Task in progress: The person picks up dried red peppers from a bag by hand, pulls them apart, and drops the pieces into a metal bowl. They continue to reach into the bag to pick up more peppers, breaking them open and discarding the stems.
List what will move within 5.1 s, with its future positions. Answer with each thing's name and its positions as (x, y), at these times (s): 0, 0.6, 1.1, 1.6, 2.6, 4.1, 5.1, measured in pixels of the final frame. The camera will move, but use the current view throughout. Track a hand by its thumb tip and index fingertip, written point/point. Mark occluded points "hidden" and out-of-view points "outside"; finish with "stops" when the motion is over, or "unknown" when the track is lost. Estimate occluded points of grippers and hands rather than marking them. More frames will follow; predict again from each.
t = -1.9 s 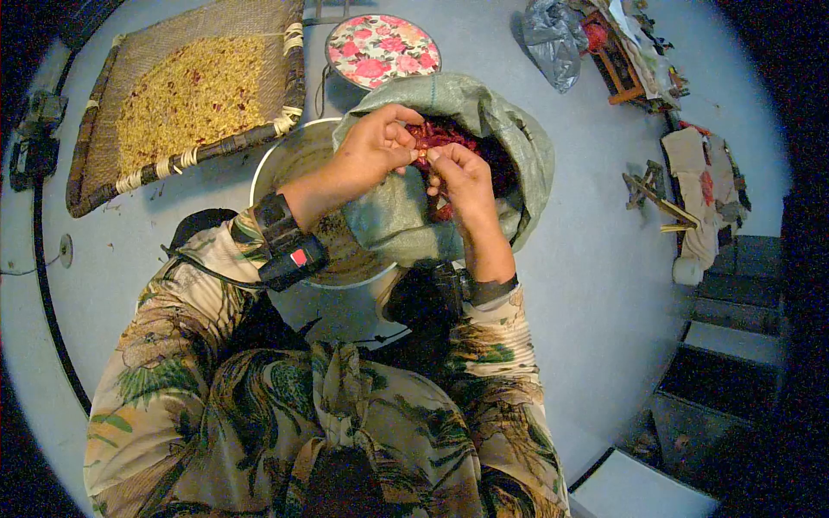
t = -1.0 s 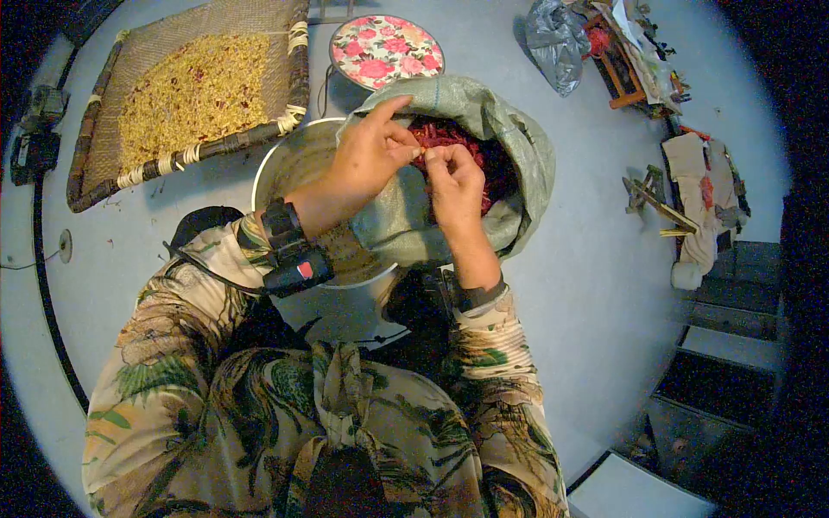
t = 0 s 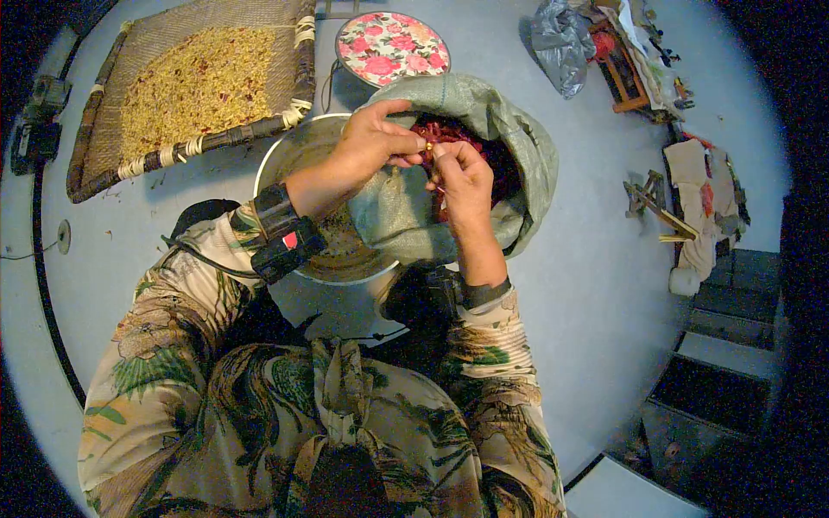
dried red pepper: (429, 150) (429, 151) (431, 148) (429, 148) (435, 143) (442, 141) (418, 139)
left hand: (421, 138)/(410, 108) (421, 141)/(410, 103) (423, 137)/(411, 102) (423, 139)/(412, 98) (425, 134)/(427, 95) (341, 158)/(331, 158) (412, 135)/(411, 130)
right hand: (436, 147)/(432, 155) (435, 147)/(430, 155) (438, 143)/(432, 152) (436, 143)/(429, 151) (429, 153)/(438, 129) (439, 147)/(446, 136) (427, 147)/(430, 138)

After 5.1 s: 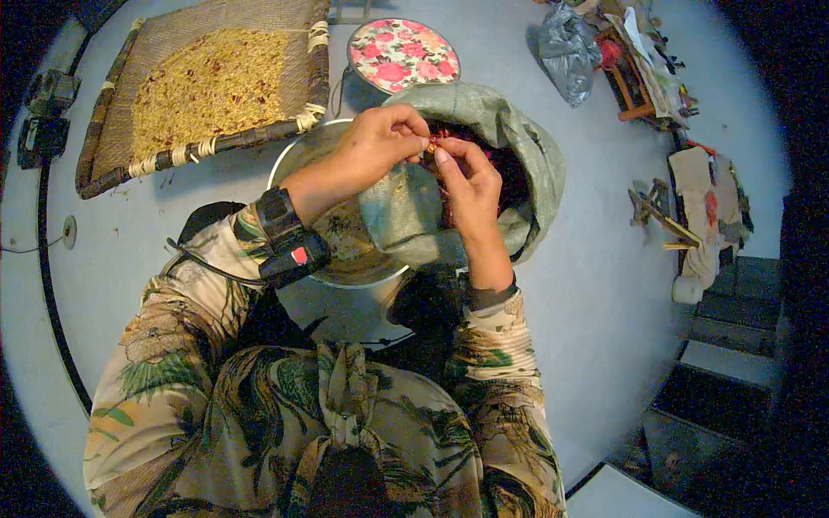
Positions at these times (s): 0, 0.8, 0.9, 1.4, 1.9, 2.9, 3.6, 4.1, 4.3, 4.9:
left hand: (426, 142)/(425, 138) (425, 150)/(427, 132) (422, 151)/(425, 132) (421, 152)/(428, 129) (423, 150)/(418, 125) (427, 150)/(429, 115) (416, 157)/(414, 108) (421, 150)/(416, 106) (424, 144)/(424, 110) (417, 154)/(418, 111)
right hand: (440, 155)/(444, 146) (437, 158)/(443, 154) (439, 158)/(443, 155) (440, 157)/(444, 157) (437, 159)/(443, 158) (446, 153)/(444, 154) (430, 160)/(432, 163) (426, 157)/(427, 159) (436, 150)/(433, 153) (428, 158)/(431, 161)

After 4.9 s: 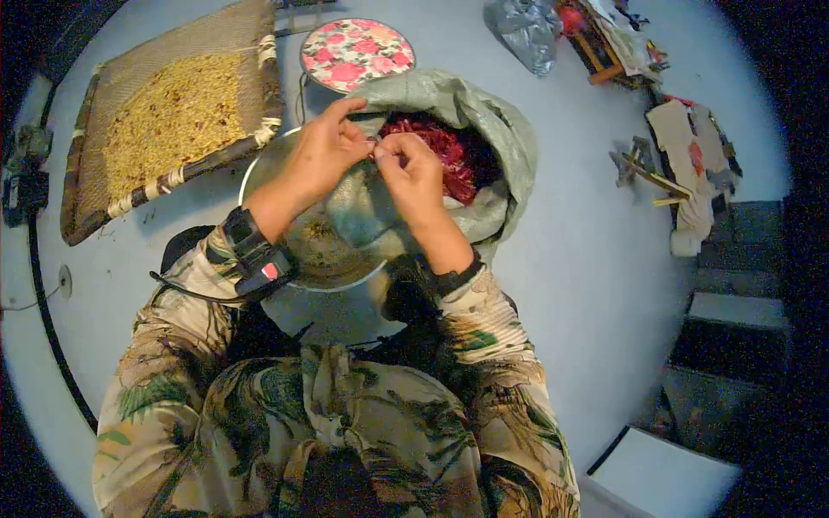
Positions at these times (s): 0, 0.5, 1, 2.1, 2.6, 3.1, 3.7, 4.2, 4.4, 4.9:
dried red pepper: (376, 146) (404, 134) hidden hidden hidden hidden hidden hidden hidden hidden
dried red pepper: hidden hidden hidden (416, 142) (452, 142) hidden hidden hidden hidden hidden
dried red pepper: hidden hidden hidden hidden hidden (431, 144) (429, 136) (446, 137) (459, 141) hidden
left hand: (369, 148)/(365, 106) (369, 142)/(367, 107) (362, 139)/(369, 117) (379, 158)/(382, 144) (381, 161)/(382, 147) (375, 159)/(376, 145) (380, 164)/(380, 150) stops
right hand: (381, 149)/(386, 153) (413, 135)/(415, 137) (473, 128)/(472, 130) (418, 153)/(425, 141) (452, 150)/(458, 137) (423, 151)/(441, 135) (420, 146)/(423, 134) (444, 142)/(449, 132) (455, 144)/(464, 133) (463, 168)/(477, 167)

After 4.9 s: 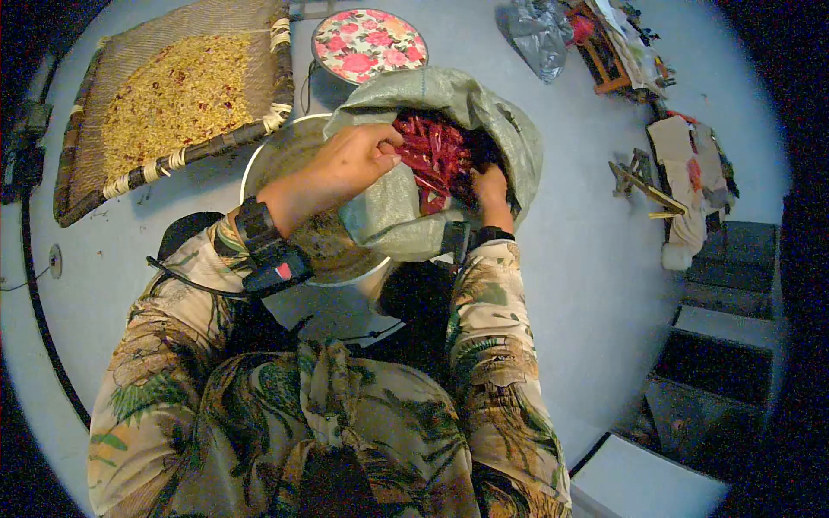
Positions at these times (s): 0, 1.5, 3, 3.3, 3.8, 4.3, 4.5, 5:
dried red pepper: hidden hidden (419, 164) (417, 165) (418, 163) (424, 161) (429, 156) (437, 152)
left hand: (396, 160)/(396, 146) (395, 167)/(397, 155) (413, 148)/(410, 147) (415, 150)/(411, 144) (411, 147)/(409, 145) (414, 144)/(410, 146) (409, 138)/(406, 135) (409, 136)/(409, 122)
right hand: (470, 169)/(483, 169) (459, 153)/(469, 157) (418, 166)/(429, 148) (423, 159)/(425, 147) (429, 153)/(425, 151) (434, 151)/(430, 147) (441, 151)/(446, 140) (451, 151)/(458, 141)

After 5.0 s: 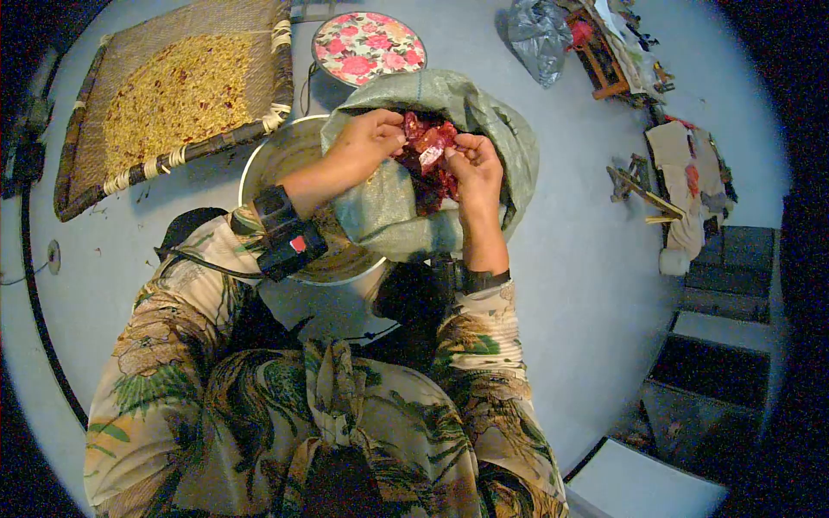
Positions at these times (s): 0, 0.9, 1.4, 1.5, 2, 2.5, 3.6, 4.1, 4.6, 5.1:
dried red pepper: (433, 153) (462, 165) hidden hidden hidden hidden hidden hidden hidden hidden
dried red pepper: hidden hidden hidden hidden hidden hidden (454, 150) (419, 146) (436, 144) (439, 141)
left hand: (405, 136)/(406, 123) (402, 150)/(402, 139) (400, 158)/(402, 149) (401, 157)/(402, 147) (402, 158)/(405, 147) (403, 161)/(403, 153) (399, 161)/(401, 152) (407, 159)/(408, 145) (425, 151)/(427, 140) (429, 145)/(432, 141)
right hand: (447, 152)/(454, 142) (469, 159)/(467, 161) (452, 168)/(464, 163) (454, 166)/(465, 164) (455, 153)/(463, 147) (464, 165)/(473, 155) (465, 156)/(458, 161) (424, 150)/(413, 162) (445, 147)/(434, 153) (450, 144)/(438, 149)

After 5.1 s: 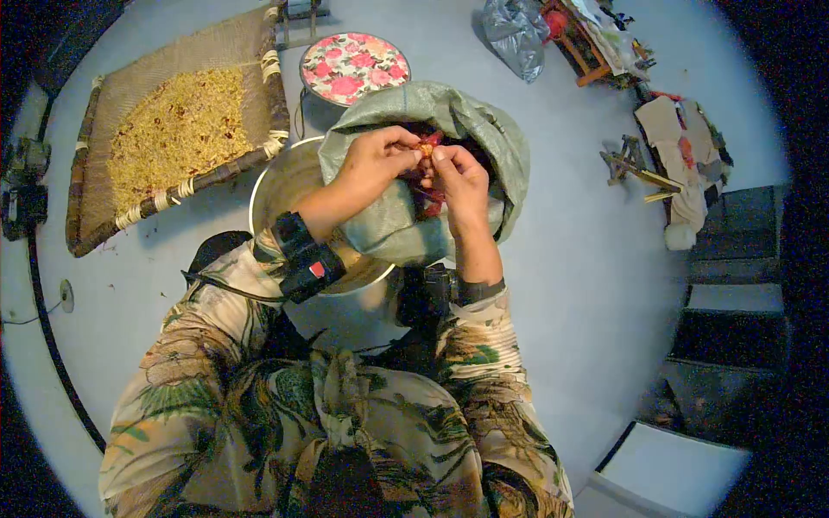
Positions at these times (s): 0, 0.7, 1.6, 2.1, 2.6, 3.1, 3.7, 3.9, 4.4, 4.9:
left hand: (418, 153)/(421, 149) (409, 163)/(414, 151) (408, 160)/(404, 155) (407, 159)/(401, 161) (413, 164)/(410, 160) (407, 163)/(399, 161) (399, 164)/(394, 163) stops
right hand: (437, 149)/(428, 155) (434, 151)/(424, 158) (421, 151)/(415, 158) (416, 154)/(412, 160) (430, 150)/(423, 161) (433, 149)/(428, 162) (413, 156)/(411, 161) (407, 159)/(408, 162) (406, 160)/(407, 162) (425, 150)/(419, 162)

